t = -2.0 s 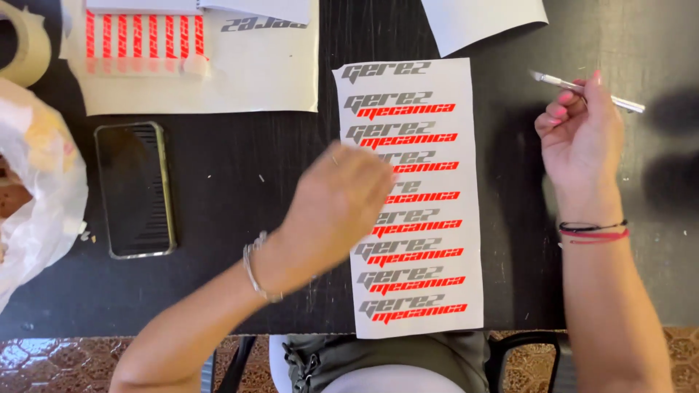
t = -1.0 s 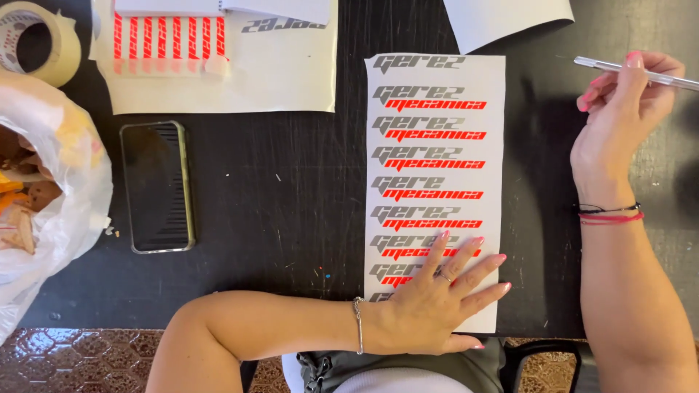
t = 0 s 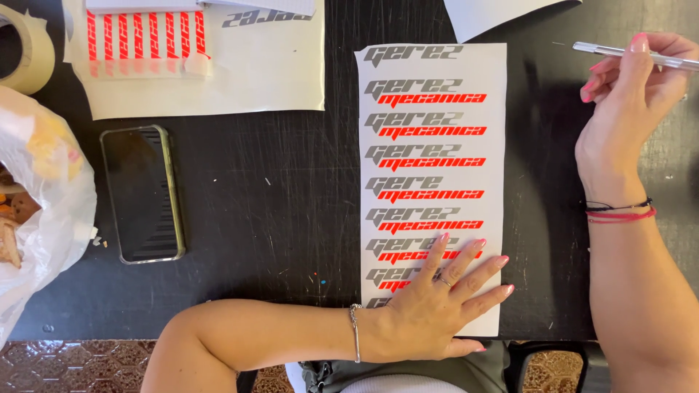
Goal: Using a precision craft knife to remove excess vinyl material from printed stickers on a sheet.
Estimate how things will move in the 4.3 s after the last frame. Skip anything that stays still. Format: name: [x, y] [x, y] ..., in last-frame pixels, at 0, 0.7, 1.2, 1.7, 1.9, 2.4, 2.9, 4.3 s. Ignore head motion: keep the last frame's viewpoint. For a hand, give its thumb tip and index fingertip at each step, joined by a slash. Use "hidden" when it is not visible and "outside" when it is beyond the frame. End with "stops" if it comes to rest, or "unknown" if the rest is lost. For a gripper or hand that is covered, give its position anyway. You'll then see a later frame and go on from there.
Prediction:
silver craft knife: [631, 55] [625, 55] [624, 56] [622, 55] stops
right hand: [640, 40]/[639, 48] [636, 39]/[635, 47] [634, 42]/[634, 49] [634, 41]/[633, 48] [633, 41]/[633, 48] [635, 40]/[634, 48] [633, 40]/[632, 48] [631, 38]/[621, 52]

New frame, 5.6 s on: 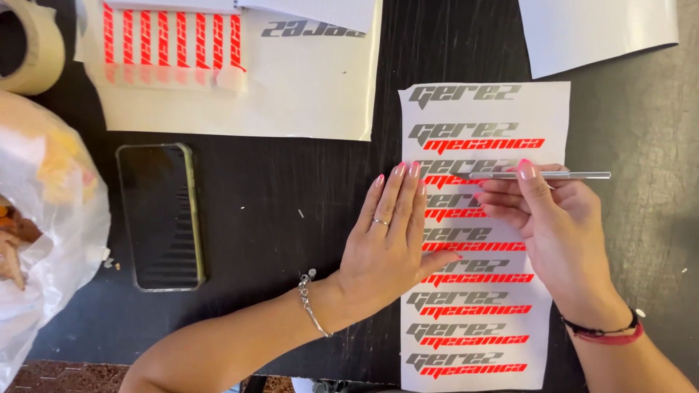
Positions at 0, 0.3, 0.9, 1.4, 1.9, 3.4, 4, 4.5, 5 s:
silver craft knife: [531, 175] [530, 177] [546, 176] [495, 260] [468, 251] stops
left hand: [468, 257]/[422, 181] [468, 255]/[421, 179] [468, 254]/[421, 179] [442, 234]/[424, 182] [435, 229]/[424, 180] [443, 221]/[446, 181] [444, 224]/[431, 168] stops
right hand: [524, 164]/[497, 180] [523, 166]/[498, 179] [539, 164]/[516, 176] [494, 256]/[482, 252] [464, 256]/[468, 248] [465, 257]/[469, 246] [469, 257]/[475, 248] [467, 255]/[469, 247] [467, 254]/[469, 246]

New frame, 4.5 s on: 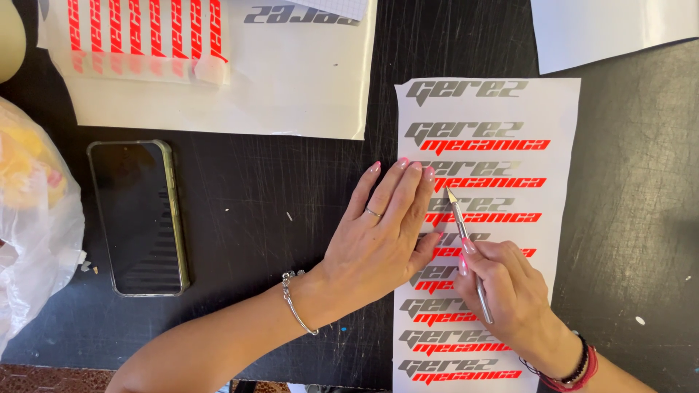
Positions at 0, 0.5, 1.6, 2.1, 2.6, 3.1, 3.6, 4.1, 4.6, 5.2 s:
silver craft knife: [469, 254] [468, 254] [494, 248] [477, 260] [474, 258] [478, 259] [481, 260] [479, 258] [479, 258] [510, 253]
left hand: [443, 230]/[430, 171] [444, 231]/[432, 172] [465, 242]/[459, 175] [466, 242]/[439, 174] [468, 240]/[445, 182] [465, 240]/[436, 178] stops
right hand: [466, 261]/[469, 253] [466, 260]/[469, 253] [488, 257]/[482, 245] [477, 266]/[481, 250] [474, 263]/[474, 248] [477, 261]/[481, 254] [481, 261]/[482, 252] [479, 259]/[478, 249] [478, 261]/[478, 251] [509, 258]/[517, 246]

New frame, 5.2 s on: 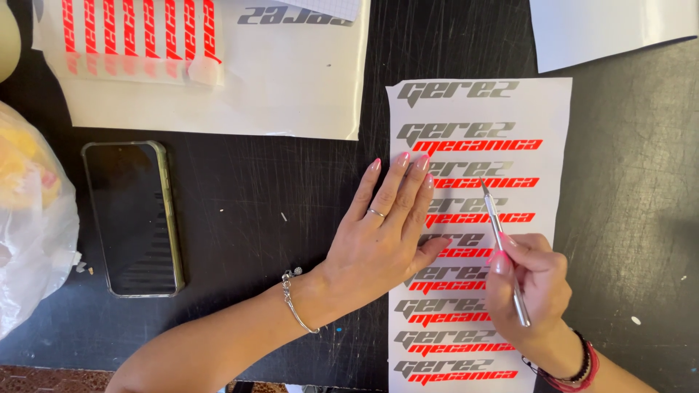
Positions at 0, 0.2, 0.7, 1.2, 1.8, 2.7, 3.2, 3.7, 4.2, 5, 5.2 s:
silver craft knife: [503, 252] [494, 256] [479, 256] [479, 256] [517, 242] [526, 240] [567, 240] [641, 191] outside [698, 151] [698, 152]
left hand: [456, 238]/[430, 177] [453, 236]/[439, 178] [453, 235]/[430, 175] [453, 235]/[431, 175] [452, 235]/[447, 175] [448, 232]/[453, 185] [436, 221]/[439, 160] [398, 191]/[410, 148] [407, 201]/[419, 157] stops
right hand: [503, 257]/[511, 245] [490, 259]/[488, 246] [479, 260]/[479, 246] [478, 259]/[479, 249] [517, 245]/[518, 233] [530, 239]/[529, 230] [561, 232]/[567, 229] outside outside outside/[698, 150] outside/[695, 155]

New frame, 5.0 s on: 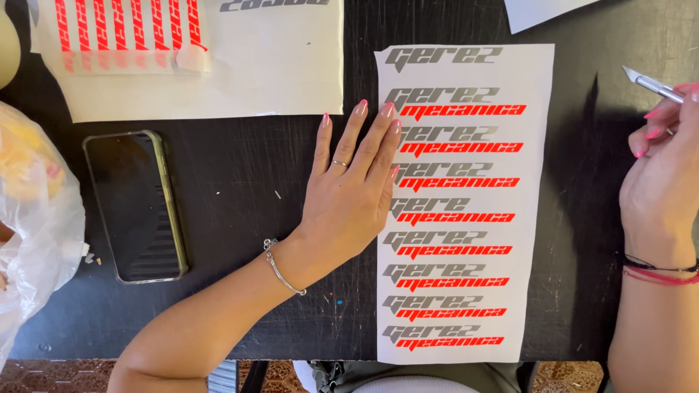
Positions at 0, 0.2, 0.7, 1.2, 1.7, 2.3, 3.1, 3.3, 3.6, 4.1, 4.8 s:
silver craft knife: [675, 96] [675, 97] [673, 98] [660, 150] [501, 247] [499, 244] [508, 251] [525, 243] [595, 233] [512, 216] [496, 217]
white sheet of grey and red "gerez mecanica" stickers: [459, 209] [459, 209] [459, 209] [459, 209] [459, 209] [459, 209] [461, 204] [464, 201] [467, 196] [479, 188] [477, 179]
left hand: [394, 167]/[399, 121] [395, 167]/[398, 121] [394, 167]/[398, 121] [446, 233]/[462, 184] [442, 225]/[451, 181] [442, 223]/[450, 177] [444, 228]/[449, 179] [440, 227]/[446, 181] [442, 242]/[446, 189] [446, 253]/[456, 190] [441, 208]/[434, 183]
right hand: [694, 96]/[676, 95] [695, 92]/[673, 100] [691, 95]/[670, 100] [666, 142]/[644, 123] [485, 223]/[489, 223] [483, 222]/[486, 220] [491, 229]/[497, 228] [506, 222]/[513, 217] [566, 209]/[563, 181] [481, 187]/[497, 186] [470, 190]/[482, 191]

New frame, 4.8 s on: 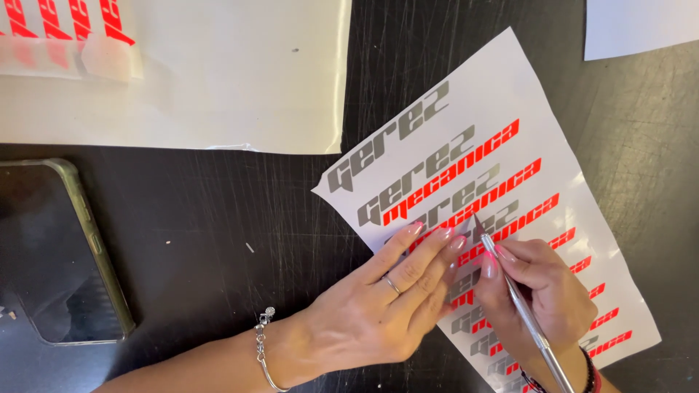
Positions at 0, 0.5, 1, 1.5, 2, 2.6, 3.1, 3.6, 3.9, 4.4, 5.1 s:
silver craft knife: [520, 303] [519, 305] [517, 305] [500, 309] [510, 309] [508, 308] [502, 310] [512, 308] [510, 309] [508, 308] [513, 305]
left hand: [462, 308]/[453, 263] [464, 305]/[457, 251] [463, 302]/[457, 251] [467, 303]/[466, 253] [463, 305]/[461, 251] [465, 305]/[463, 253] [464, 301]/[463, 252] [460, 302]/[459, 255] [462, 303]/[462, 251] [462, 302]/[454, 258] [468, 304]/[464, 249]
right hand: [491, 259]/[507, 264] [490, 256]/[505, 262] [491, 255]/[504, 261] [484, 256]/[493, 270] [490, 255]/[503, 261] [488, 252]/[499, 263] [485, 257]/[495, 273] [491, 254]/[501, 262] [487, 254]/[495, 263] [485, 253]/[495, 263] [490, 250]/[502, 260]

